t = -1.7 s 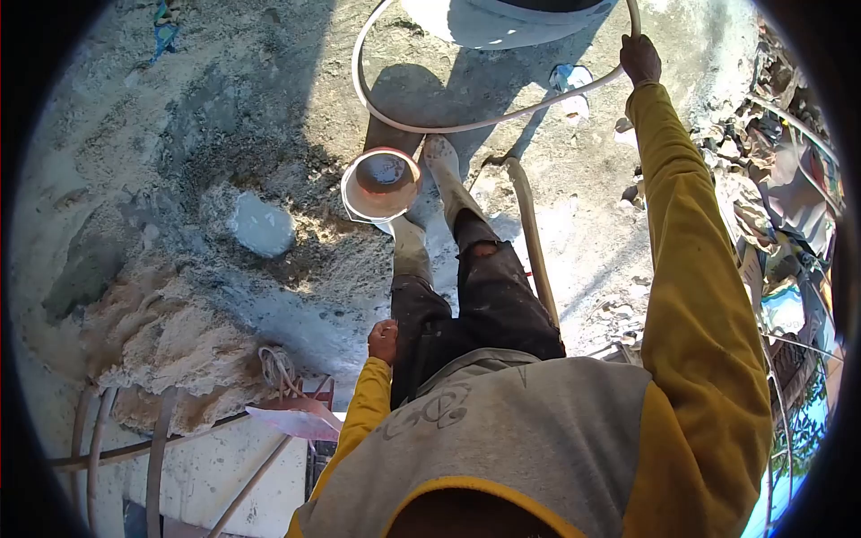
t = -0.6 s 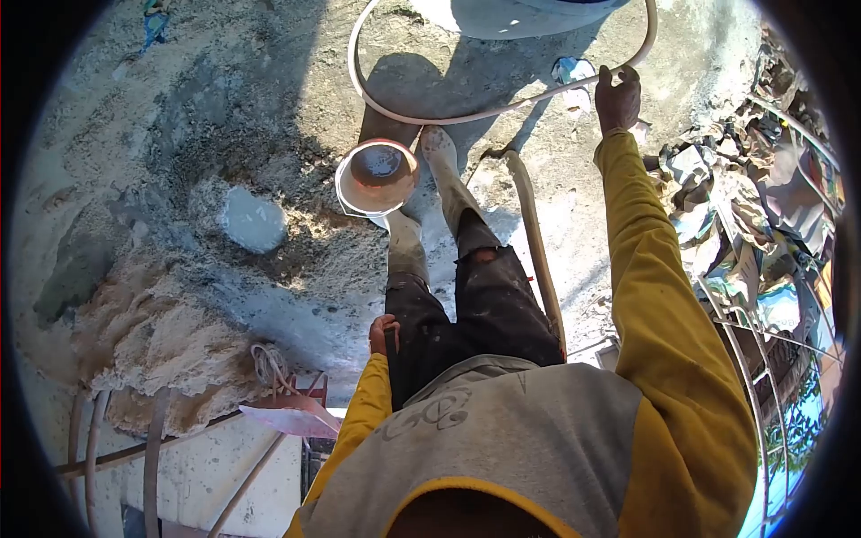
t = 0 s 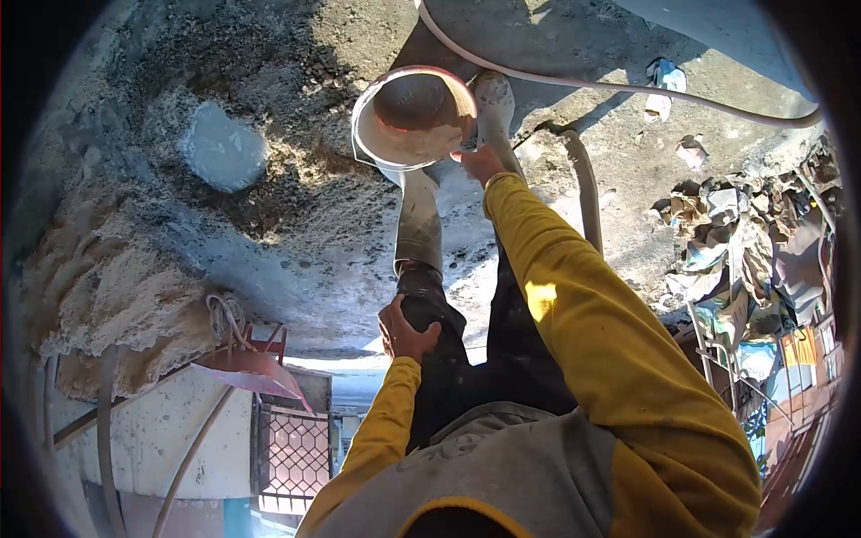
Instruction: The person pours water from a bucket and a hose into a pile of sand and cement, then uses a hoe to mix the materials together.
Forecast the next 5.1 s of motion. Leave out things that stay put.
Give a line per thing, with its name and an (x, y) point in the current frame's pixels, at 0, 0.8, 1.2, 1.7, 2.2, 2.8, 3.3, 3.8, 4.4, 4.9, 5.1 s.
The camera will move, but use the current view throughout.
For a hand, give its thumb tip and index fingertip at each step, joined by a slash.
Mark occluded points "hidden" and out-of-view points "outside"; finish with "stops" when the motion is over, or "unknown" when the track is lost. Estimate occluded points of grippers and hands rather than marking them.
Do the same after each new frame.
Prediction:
small red bucket: (414, 118) outside hidden hidden hidden hidden hidden hidden hidden (243, 176) (218, 205)
left hand: (433, 324)/(401, 294) (388, 310)/(368, 287) (319, 337)/(321, 323) (366, 348)/(362, 329) (379, 360)/(378, 346) (388, 406)/(381, 389) (409, 420)/(399, 401) (402, 412)/(392, 394) (394, 354)/(386, 338) (381, 376)/(382, 365) (401, 377)/(402, 368)
right hand: (450, 155)/(471, 151) (689, 469)/(752, 360) (774, 388)/(773, 305) unknown

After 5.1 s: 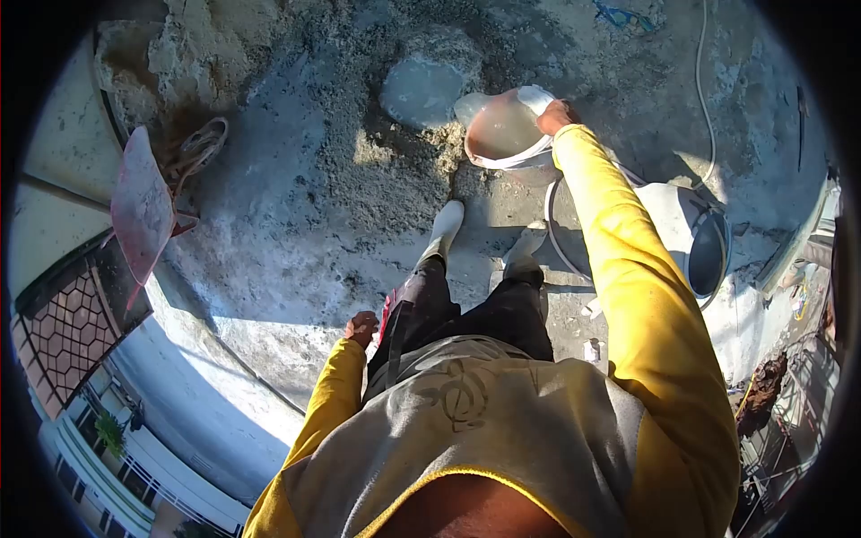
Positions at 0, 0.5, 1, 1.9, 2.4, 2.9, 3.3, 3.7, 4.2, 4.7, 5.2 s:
small red bucket: (511, 129) (522, 82) (595, 147) (722, 260) (582, 235) (587, 240) stops
wooden-handled hoe: (545, 305) (545, 305) (545, 305) (545, 305) (545, 305) (545, 305) (524, 340) (523, 346) (538, 319) (567, 116) (490, 111)
left hand: (373, 319)/(375, 316) (395, 333)/(399, 328) (396, 295)/(398, 290) (509, 255)/(501, 246) (432, 303)/(433, 270) (442, 304)/(435, 265) (459, 302)/(448, 264) (436, 271)/(429, 274) (376, 243)/(376, 237) (547, 176)/(545, 169) (414, 108)/(416, 105)
right hand: (540, 113)/(553, 110) (479, 21)/(482, 17) (642, 189)/(645, 189) (717, 294)/(715, 290) (583, 261)/(580, 264) (581, 277)/(574, 287) (527, 335)/(523, 339) (516, 361)/(516, 364) (515, 353)/(529, 348) (564, 79)/(566, 85) (491, 82)/(490, 85)

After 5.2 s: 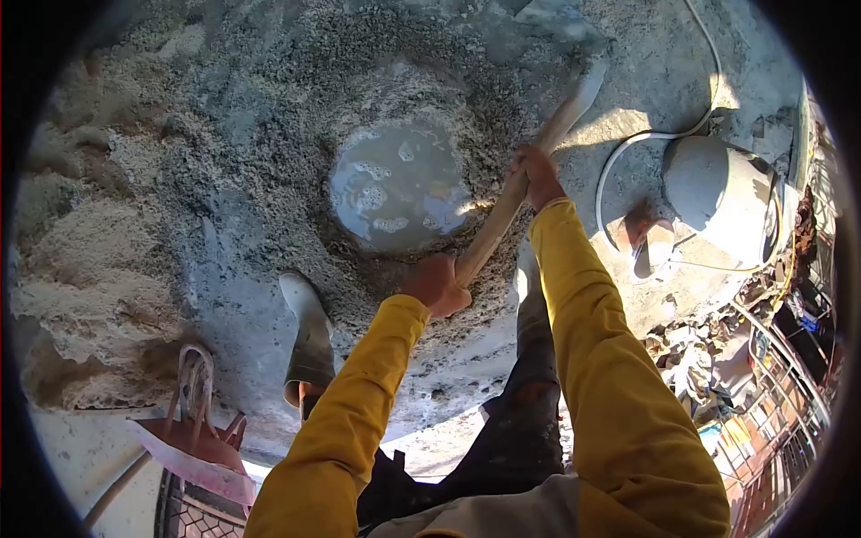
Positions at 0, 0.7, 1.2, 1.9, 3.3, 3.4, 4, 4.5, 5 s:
wooden-handled hoe: (525, 182) (560, 228) (529, 102) (121, 180) (61, 413) (72, 422) (258, 335) (220, 313) (115, 401)
left hand: (457, 287)/(451, 271) (443, 439)/(431, 419) (455, 383)/(444, 365) (349, 270)/(348, 261) (359, 351)/(353, 346) (382, 344)/(376, 340) (550, 444)/(543, 432) (475, 436)/(462, 418) (376, 328)/(369, 327)
right hand: (517, 147)/(518, 152) (486, 249)/(496, 256) (450, 174)/(456, 179) (346, 75)/(350, 74) (234, 203)/(245, 194) (247, 206)/(257, 195) (404, 277)/(411, 247) (387, 274)/(399, 250) (237, 250)/(238, 228)

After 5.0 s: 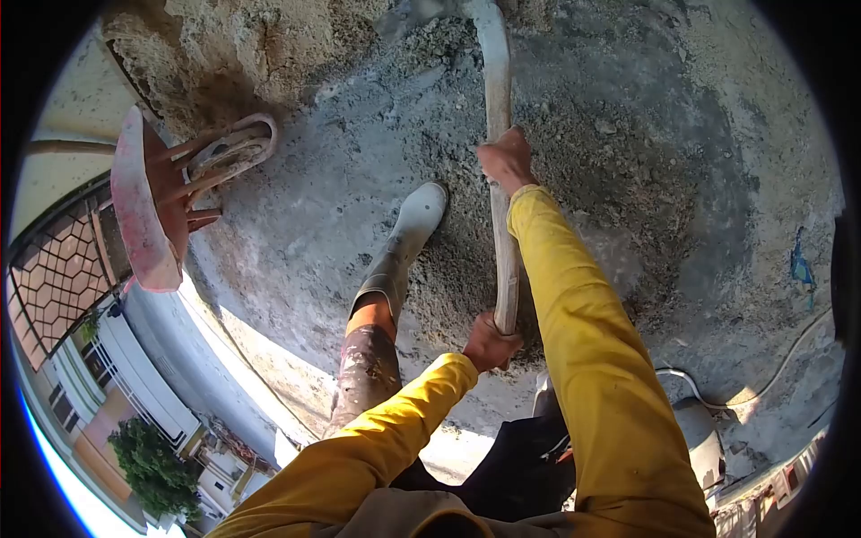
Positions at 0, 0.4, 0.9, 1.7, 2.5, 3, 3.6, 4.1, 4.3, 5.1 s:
wooden-handled hoe: (500, 155) (579, 278) (523, 194) (545, 298) (549, 329) (609, 288) (656, 291) (642, 343) (664, 317) (614, 387)
left hand: (521, 340)/(515, 333) (577, 475)/(574, 468) (506, 450)/(498, 441) (496, 524)/(497, 507) (496, 521)/(495, 507) (525, 442)/(520, 436) (546, 406)/(545, 387) (493, 453)/(498, 430) (544, 409)/(550, 380) (514, 430)/(524, 410)
right hand: (489, 147)/(507, 135) (566, 280)/(578, 266) (486, 241)/(508, 213) (514, 357)/(535, 338) (527, 362)/(547, 340) (587, 265)/(598, 263) (647, 269)/(647, 273) (621, 350)/(632, 349) (659, 292)/(659, 298) (617, 356)/(615, 361)

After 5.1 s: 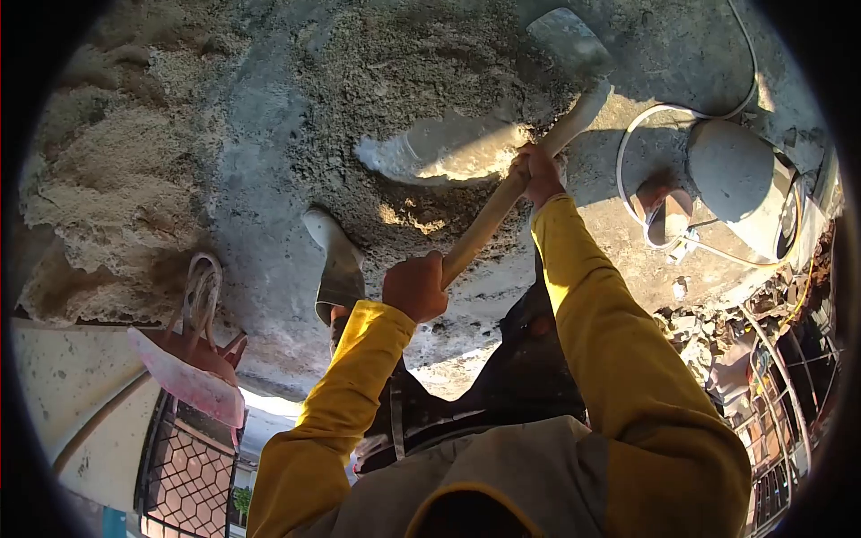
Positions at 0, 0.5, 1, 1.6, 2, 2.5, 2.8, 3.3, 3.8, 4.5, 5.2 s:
wooden-handled hoe: (525, 172) (489, 260) (477, 393) (493, 335) (540, 354) (470, 305) (457, 272) (471, 363) (553, 304) (387, 423) (333, 322)
left hand: (441, 289)/(435, 265) (341, 391)/(338, 371) outside/(366, 511) (532, 410)/(518, 395) (538, 516)/(537, 510) (297, 397)/(306, 381) (277, 312)/(288, 314) (308, 478)/(303, 454) (592, 387)/(583, 391) outside (236, 393)/(245, 384)
right hand: (519, 146)/(522, 151) (456, 260)/(459, 262) (485, 347)/(485, 352) (490, 276)/(489, 278) (532, 271)/(533, 275) (514, 252)/(512, 254) (472, 252)/(479, 254) (487, 318)/(485, 320) (555, 232)/(552, 231) (468, 264)/(471, 265) (314, 317)/(321, 315)

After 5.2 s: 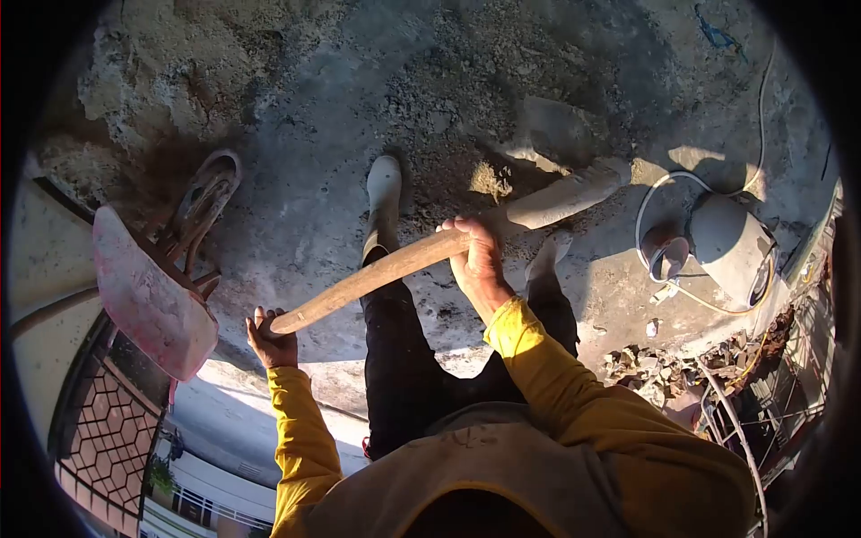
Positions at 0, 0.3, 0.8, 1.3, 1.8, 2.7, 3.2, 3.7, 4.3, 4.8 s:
wooden-handled hoe: (464, 239) (477, 331) (518, 233) (598, 205) (490, 297) (598, 283) (500, 231) (623, 293) (573, 210) (596, 153)
left hand: (245, 320)/(261, 310) (206, 442)/(209, 420) (609, 197)/(613, 201) unknown
right hand: (460, 223)/(467, 224) (479, 307)/(479, 311) (489, 227)/(491, 229) (525, 181)/(523, 183) (481, 280)/(480, 283) (574, 239)/(573, 242) (528, 212)/(537, 215) (640, 280)/(640, 279) (578, 196)/(574, 197) (610, 117)/(610, 120)

